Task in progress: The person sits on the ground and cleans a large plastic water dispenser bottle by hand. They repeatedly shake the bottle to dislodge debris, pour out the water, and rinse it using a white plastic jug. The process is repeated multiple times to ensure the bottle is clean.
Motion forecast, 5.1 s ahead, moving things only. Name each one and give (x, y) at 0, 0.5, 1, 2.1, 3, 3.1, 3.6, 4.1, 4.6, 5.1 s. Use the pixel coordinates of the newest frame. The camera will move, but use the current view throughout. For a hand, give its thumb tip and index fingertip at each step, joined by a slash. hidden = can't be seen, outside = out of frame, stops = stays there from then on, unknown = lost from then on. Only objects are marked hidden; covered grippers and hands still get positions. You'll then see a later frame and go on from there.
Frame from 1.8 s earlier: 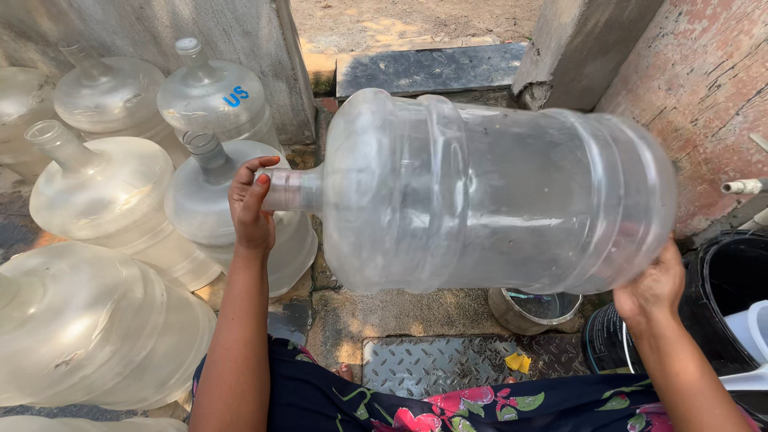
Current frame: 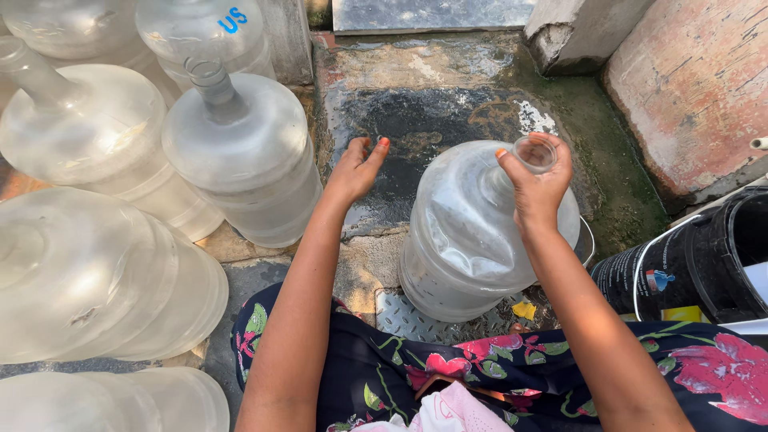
large clear plastic water bottle: (484, 228) (569, 61) (461, 203) (492, 126) (492, 162) (534, 111) (526, 158) (535, 138) (530, 149) (485, 180)
left hand: (388, 141)/(366, 137) (346, 106)/(326, 64) (381, 135)/(353, 151) (398, 114)/(367, 55) (382, 127)/(358, 116) (364, 101)/(360, 69) (398, 125)/(370, 109) (388, 144)/(363, 98) (403, 152)/(370, 119) (379, 144)/(346, 138)

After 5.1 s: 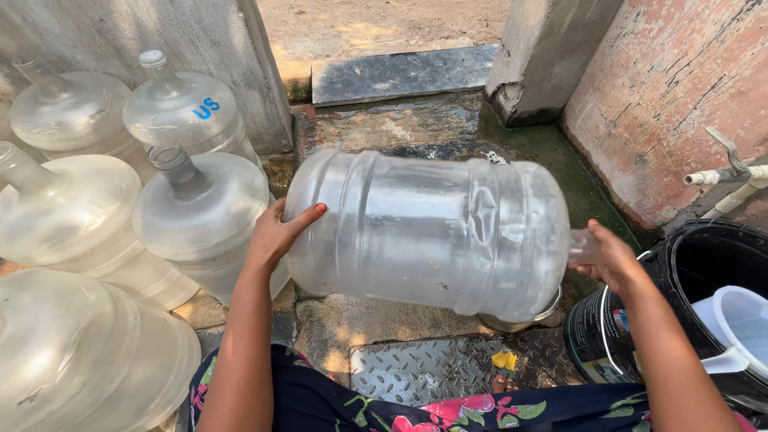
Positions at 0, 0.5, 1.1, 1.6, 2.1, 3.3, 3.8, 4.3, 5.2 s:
large clear plastic water bottle: (432, 232) (431, 244) (415, 236) (413, 247) (410, 250) (426, 246) (426, 251) stops
left hand: (320, 212)/(299, 208) (339, 210)/(304, 198) (318, 199)/(298, 199) (316, 205)/(283, 206) (315, 204)/(287, 207) (311, 206)/(300, 212) (308, 207)/(291, 215) stops
right hand: (593, 225)/(577, 238) (579, 235)/(563, 250) (561, 223)/(547, 245) (556, 227)/(550, 259) (555, 227)/(548, 265) (576, 228)/(566, 256) (568, 229)/(563, 257) (565, 233)/(559, 262) (562, 235)/(558, 265)

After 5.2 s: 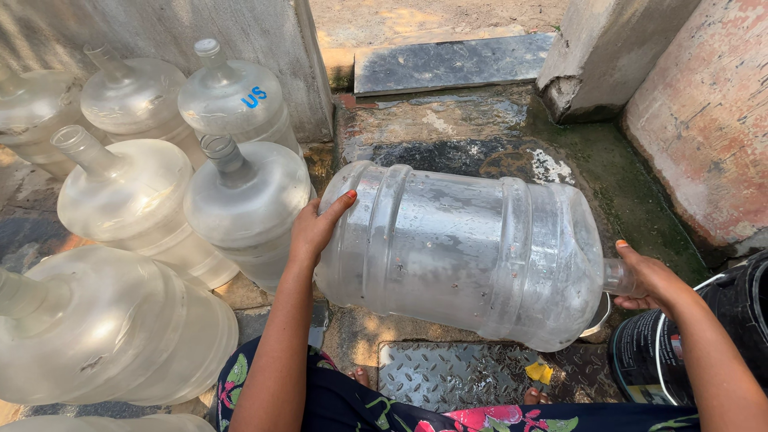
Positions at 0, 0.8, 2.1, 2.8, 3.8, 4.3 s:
large clear plastic water bottle: (462, 254) (461, 256) (508, 190) (520, 182) (469, 239) (464, 248)
left hand: (352, 197)/(325, 204) (353, 198)/(320, 204) (335, 210)/(334, 168) (285, 201)/(325, 172) (354, 202)/(339, 199) (354, 206)/(330, 207)
right hand: (620, 245)/(611, 276) (617, 248)/(612, 277) (710, 211)/(677, 212) (745, 214)/(714, 198) (646, 241)/(626, 249) (640, 241)/(621, 254)

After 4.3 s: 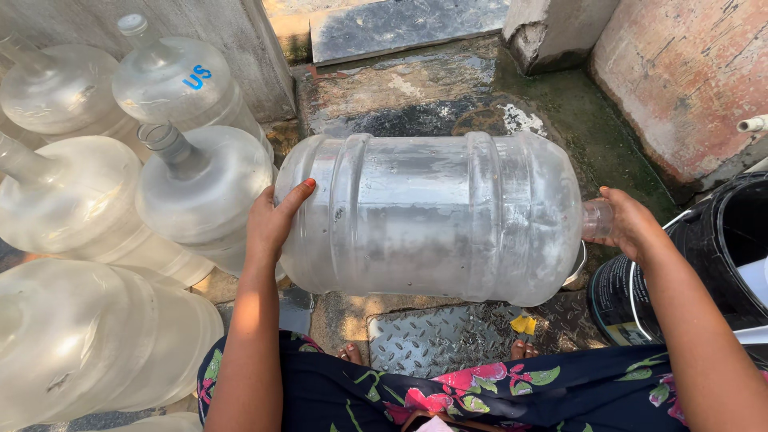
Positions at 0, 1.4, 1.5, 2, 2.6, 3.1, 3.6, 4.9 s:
large clear plastic water bottle: (432, 217) (476, 157) (457, 183) (439, 223) (429, 212) (438, 199) (439, 198) (448, 218)
left hand: (308, 187)/(286, 190) (247, 234)/(252, 156) (297, 210)/(278, 161) (321, 197)/(300, 197) (303, 185)/(286, 180) (251, 175)/(272, 190) (249, 178)/(265, 176) (273, 179)/(278, 187)
right hand: (605, 190)/(588, 204) (728, 153)/(676, 138) (666, 161)/(636, 168) (609, 197)/(596, 228) (608, 192)/(593, 216) (615, 185)/(586, 207) (617, 196)/(595, 206) (630, 190)/(598, 218)

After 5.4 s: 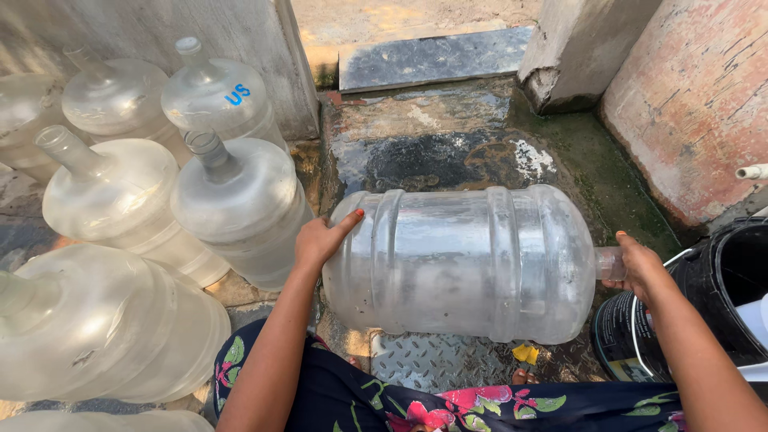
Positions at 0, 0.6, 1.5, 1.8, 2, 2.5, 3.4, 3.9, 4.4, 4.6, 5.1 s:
large clear plastic water bottle: (461, 264) (489, 163) (425, 220) (428, 222) (430, 229) (450, 145) (468, 152) (473, 189) (475, 200) (464, 260) (505, 139)
left hand: (359, 213)/(331, 229) (364, 157)/(330, 109) (335, 180)/(327, 183) (339, 182)/(328, 188) (339, 184)/(325, 191) (326, 182)/(297, 124) (336, 177)/(305, 130) (338, 185)/(321, 155) (363, 180)/(339, 173) (369, 203)/(339, 211) (342, 210)/(297, 134)
right hand: (623, 231)/(612, 246) (647, 207)/(623, 209) (590, 213)/(574, 231) (588, 216)/(570, 237) (585, 218)/(569, 240) (670, 191)/(648, 179) (677, 179)/(651, 172) (672, 197)/(655, 204) (661, 208)/(630, 224) (624, 235)/(609, 260) (740, 185)/(695, 168)

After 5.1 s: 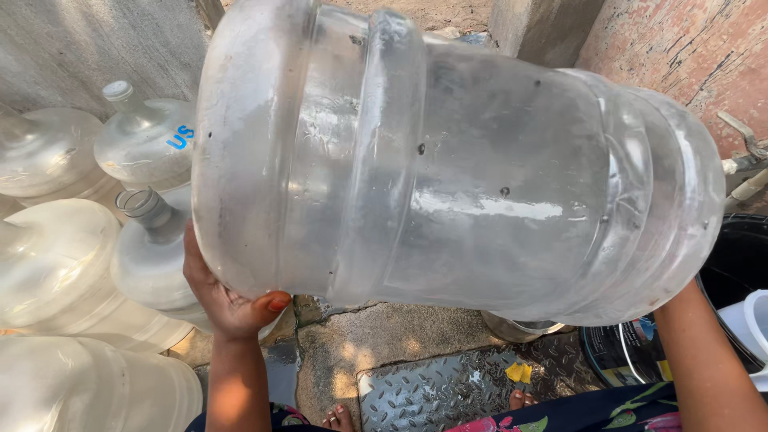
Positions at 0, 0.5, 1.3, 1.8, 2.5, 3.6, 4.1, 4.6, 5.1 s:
large clear plastic water bottle: (456, 174) (443, 272) (431, 284) (426, 188) (438, 168) (450, 196) (426, 276) (421, 269) (424, 269)
left hand: (277, 286)/(223, 198) (313, 244)/(291, 247) (314, 243)/(297, 252) (267, 242)/(243, 191) (250, 252)/(231, 189) (231, 300)/(238, 206) (294, 238)/(287, 254) (291, 235)/(269, 246) (287, 238)/(281, 243)
right hand: (693, 194)/(649, 178) (621, 208)/(604, 235) (595, 220)/(584, 260) (670, 194)/(636, 194) (700, 190)/(664, 177) (674, 191)/(636, 182) (590, 220)/(576, 250) stops

